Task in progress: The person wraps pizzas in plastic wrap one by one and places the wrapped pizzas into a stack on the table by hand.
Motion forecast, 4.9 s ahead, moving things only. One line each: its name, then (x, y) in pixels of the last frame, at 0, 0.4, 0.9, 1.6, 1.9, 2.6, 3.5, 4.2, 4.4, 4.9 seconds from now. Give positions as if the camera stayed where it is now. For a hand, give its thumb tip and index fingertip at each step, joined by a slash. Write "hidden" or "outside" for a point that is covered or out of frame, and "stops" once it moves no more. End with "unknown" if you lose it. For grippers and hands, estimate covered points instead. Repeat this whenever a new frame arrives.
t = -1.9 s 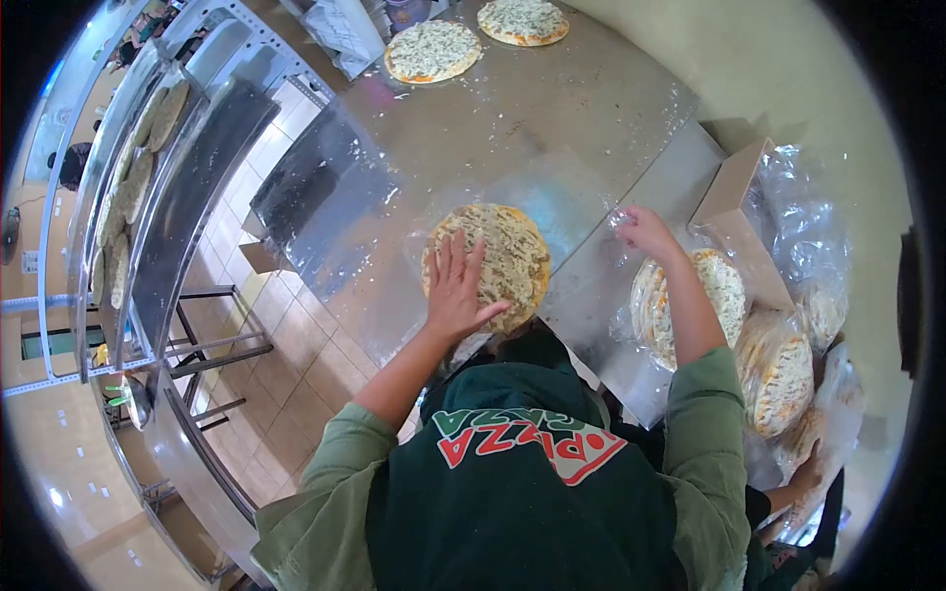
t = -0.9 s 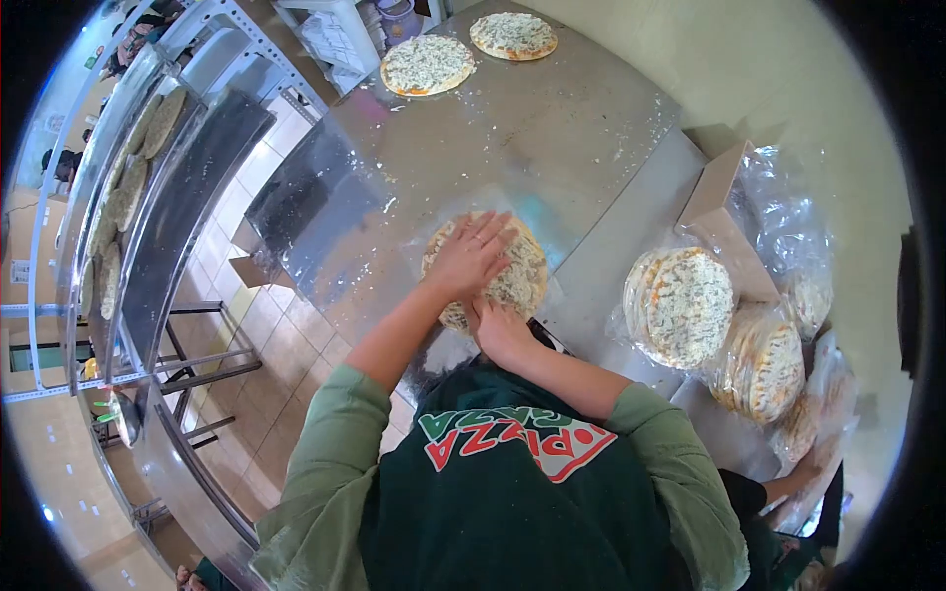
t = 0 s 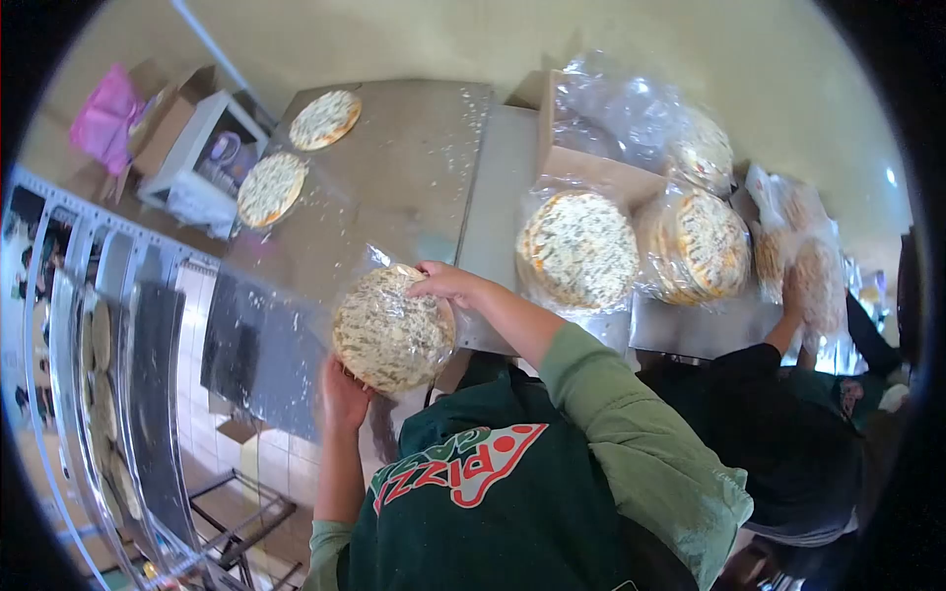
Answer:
cheese pizza: (393, 328) (579, 245) stops
clear plastic wrap sheet: (393, 324) (582, 243) stops
clear plastic wrap sheet: hidden hidden hidden (542, 104) (535, 106) (496, 11) (259, 363) (264, 375) (288, 371) (360, 399)
crumpled bunch of plastic sheets: (618, 115) (618, 115) (631, 112) (623, 89) (641, 81) (618, 99) stops
left hand: (331, 352)/(357, 340) (514, 218)/(536, 223) (517, 174)/(507, 167) (523, 148)/(513, 148) (540, 107)/(516, 95) outside (251, 412)/(247, 378) (313, 387)/(282, 376) (368, 373)/(312, 348) (326, 365)/(311, 354)
right hand: (409, 293)/(410, 281) (636, 237)/(629, 220) (682, 154)/(691, 135) (614, 108)/(657, 81) (608, 100)/(610, 92) (598, 119)/(596, 111) (334, 319)/(297, 304) (313, 359)/(299, 362) (341, 379)/(319, 317) (390, 356)/(349, 317)

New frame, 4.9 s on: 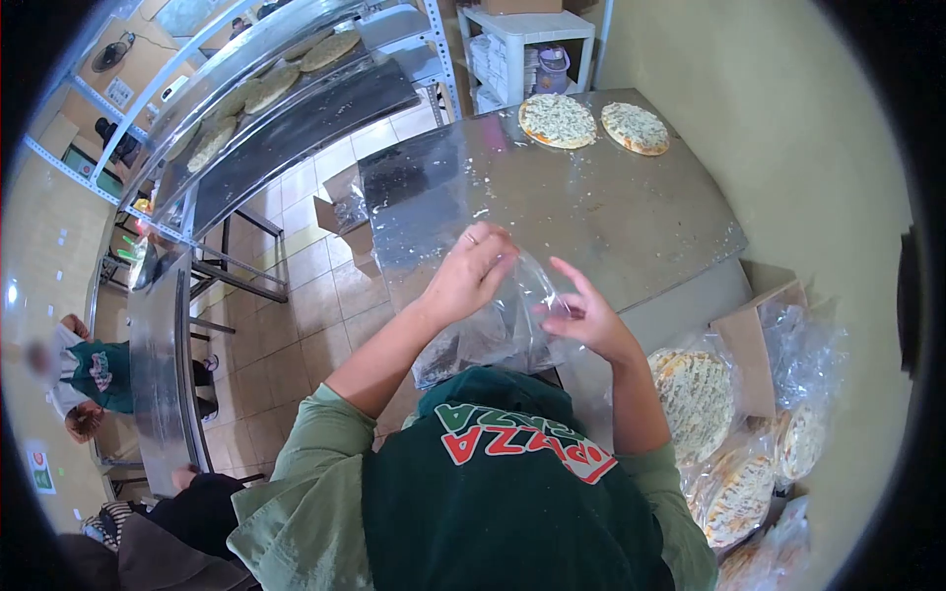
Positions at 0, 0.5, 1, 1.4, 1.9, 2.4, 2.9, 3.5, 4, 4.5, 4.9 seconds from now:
clear plastic wrap sheet: (495, 313) (477, 298) (454, 268) (449, 254) (447, 286) (487, 330) (508, 314) (507, 318) (519, 317) (503, 318) (470, 344)
left hand: (507, 267)/(509, 250) (404, 215)/(405, 226) (392, 204)/(346, 167) (448, 253)/(454, 254) (426, 264)/(441, 287) (353, 300)/(358, 311) (497, 308)/(499, 284) (487, 342)/(475, 280) (491, 354)/(478, 292) (492, 356)/(485, 295) (380, 310)/(355, 303)
right hand: (551, 316)/(555, 263) (532, 295)/(526, 284) (459, 254)/(453, 243) (484, 264)/(475, 250) (501, 277)/(495, 284) (604, 268)/(606, 270) (616, 270)/(620, 273) (621, 274)/(631, 273) (613, 269)/(633, 244) (580, 289)/(589, 268) (609, 152)/(584, 159)

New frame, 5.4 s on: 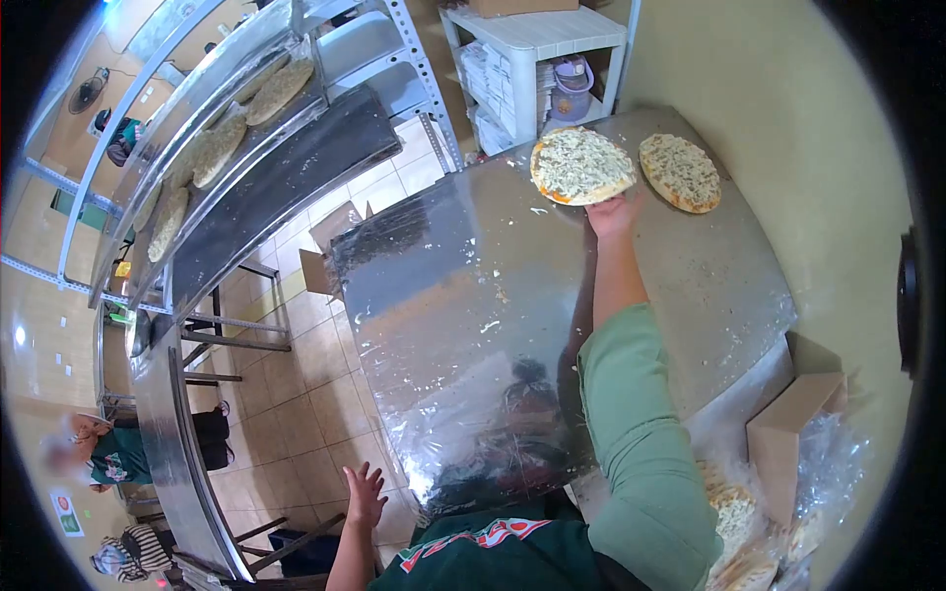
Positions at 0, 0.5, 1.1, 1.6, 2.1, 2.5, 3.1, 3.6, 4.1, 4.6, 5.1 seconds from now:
cheese pizza: (582, 165) (601, 215) (557, 444) (557, 445) (558, 452) (570, 457) (559, 450) (554, 449) (558, 447) (552, 443) (551, 435)
clear plastic wrap sheet: (480, 428) (480, 428) (480, 428) (480, 428) (561, 393) (599, 400) (590, 411) (555, 416) (545, 417) (548, 416) (545, 408)
left hand: (343, 467)/(369, 463) (353, 468)/(396, 467) (383, 484)/(390, 453) (510, 499)/(497, 438) (626, 439)/(617, 391) (672, 376)/(676, 370) (553, 488)/(565, 436) (566, 513)/(593, 472) (527, 516)/(548, 503) (508, 431)/(497, 398) (495, 451)/(518, 439)
right hand: (642, 191)/(609, 170) (643, 212)/(614, 188) (599, 434)/(570, 420) (647, 426)/(606, 412) (740, 450)/(769, 415) (683, 450)/(698, 419) (688, 442)/(690, 430) (587, 504)/(596, 476) (554, 502)/(560, 476) (590, 478)/(596, 459) (591, 446)/(596, 429)

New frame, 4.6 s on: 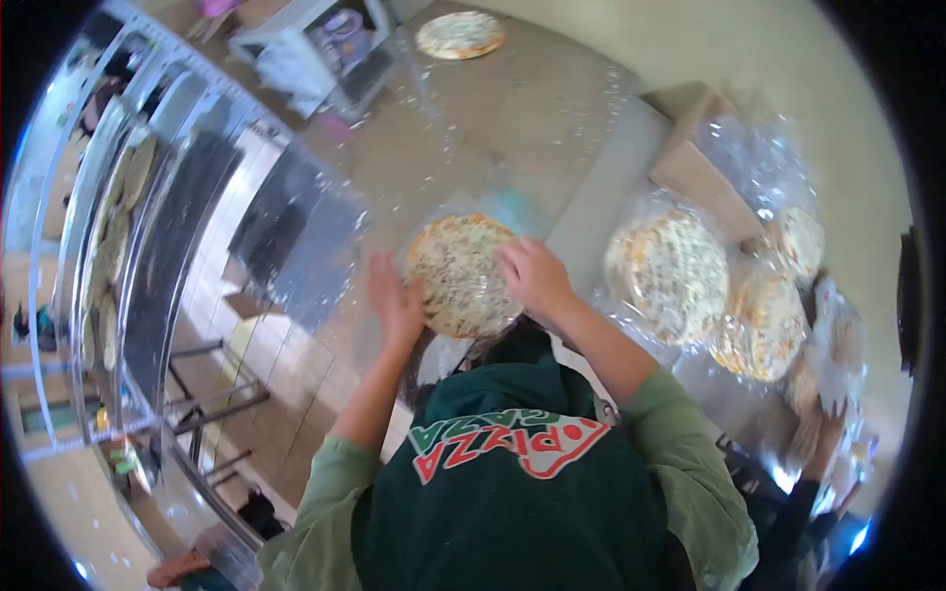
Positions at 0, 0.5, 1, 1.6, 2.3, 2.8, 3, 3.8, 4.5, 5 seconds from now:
cheese pizza: (466, 275) (469, 275) (690, 262) (692, 275) (685, 269) stops
clear plastic wrap sheet: (466, 272) (466, 270) (687, 261) stops
clear plastic wrap sheet: hidden hidden hidden hidden (744, 193) (735, 194) (758, 168) (498, 192) (454, 329) (382, 305)
crumpled bunch of plastic sheets: (751, 160) (751, 160) (751, 160) (760, 160) (747, 147) (756, 124) (731, 157) stops
left hand: (412, 279)/(385, 257) (403, 292)/(428, 284) (655, 248)/(647, 215) (714, 323)/(736, 269) (718, 166)/(706, 155) (706, 164)/(702, 169) (727, 129)/(720, 131) (380, 212)/(373, 181) (380, 196)/(382, 200) (438, 337)/(427, 339)
right hand: (504, 270)/(498, 253) (492, 251)/(494, 241) (745, 288)/(744, 264) (778, 219)/(792, 196) (715, 232)/(720, 207) (744, 166)/(750, 135) (721, 189)/(717, 178) (628, 162)/(608, 165) (574, 235)/(573, 220) (489, 251)/(453, 265)

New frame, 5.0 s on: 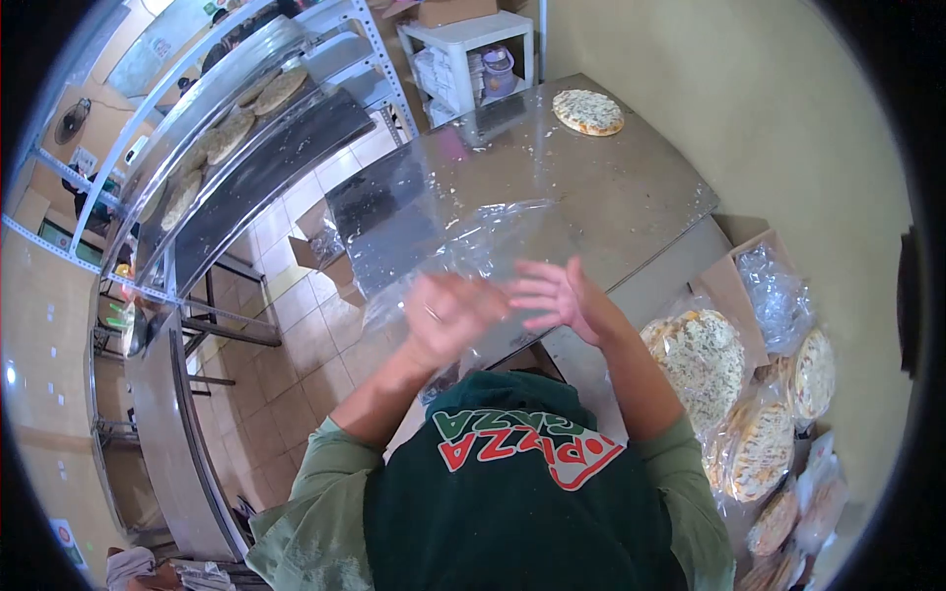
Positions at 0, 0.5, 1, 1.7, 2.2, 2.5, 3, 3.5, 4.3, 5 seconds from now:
cheese pizza: (588, 112) (588, 112) (588, 112) (588, 112) (588, 112) (588, 112) (588, 112) (587, 111) (613, 130) hidden
clear plastic wrap sheet: (466, 266) (435, 276) (414, 275) (474, 298) (467, 308) (439, 307) (455, 286) (484, 283) (460, 291) (428, 322)
left hand: (492, 311)/(485, 307) (432, 283)/(416, 281) (358, 275)/(370, 294) (342, 317)/(345, 323) (367, 334)/(368, 341) (385, 325)/(367, 303) (477, 346)/(459, 293) (503, 346)/(497, 286) (539, 295)/(527, 257) (413, 337)/(404, 319)
right hand: (554, 266)/(523, 270) (451, 268)/(441, 256) (486, 253)/(479, 253) (578, 224)/(583, 226) (588, 237)/(607, 206) (543, 286)/(548, 249) (565, 226)/(570, 220) (627, 122)/(610, 130) (634, 116)/(615, 106) unknown

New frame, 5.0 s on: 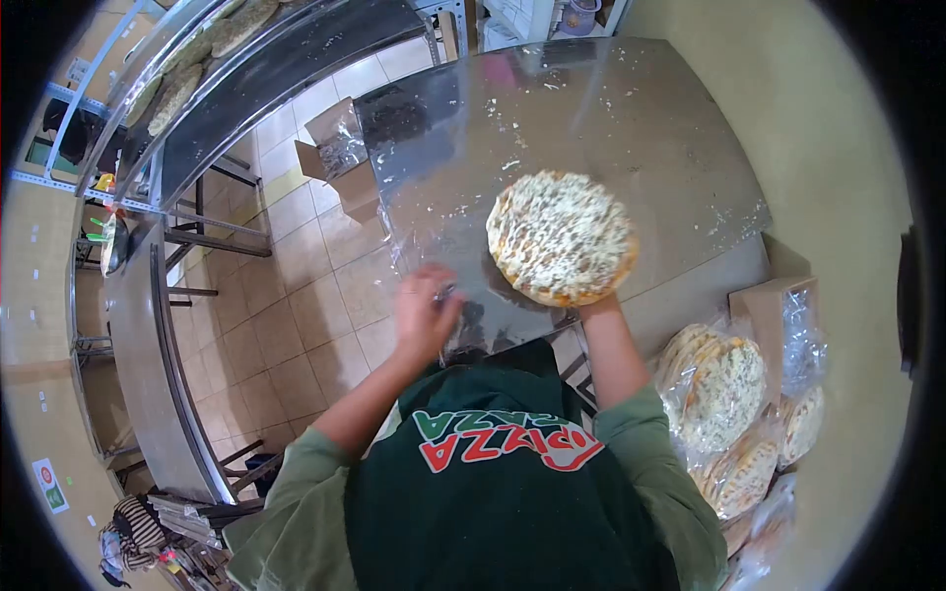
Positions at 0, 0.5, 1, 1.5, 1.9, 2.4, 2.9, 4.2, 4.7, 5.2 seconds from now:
cheese pizza: hidden hidden (560, 264) (606, 259) (606, 259) (568, 254) (581, 258) (669, 343) (754, 429) (754, 422)
clear plastic wrap sheet: (473, 273) (473, 273) (552, 268) (589, 252) (582, 267) (568, 263) (550, 265) (630, 307) (725, 393) (719, 388)
left hand: (457, 300)/(450, 279) (402, 309)/(404, 294) (578, 273)/(539, 218) (646, 262)/(662, 230) (669, 217)/(691, 184) (571, 318)/(585, 254) (532, 209)/(536, 177) (603, 256)/(617, 244) (737, 361)/(736, 313) (755, 372)/(764, 346)

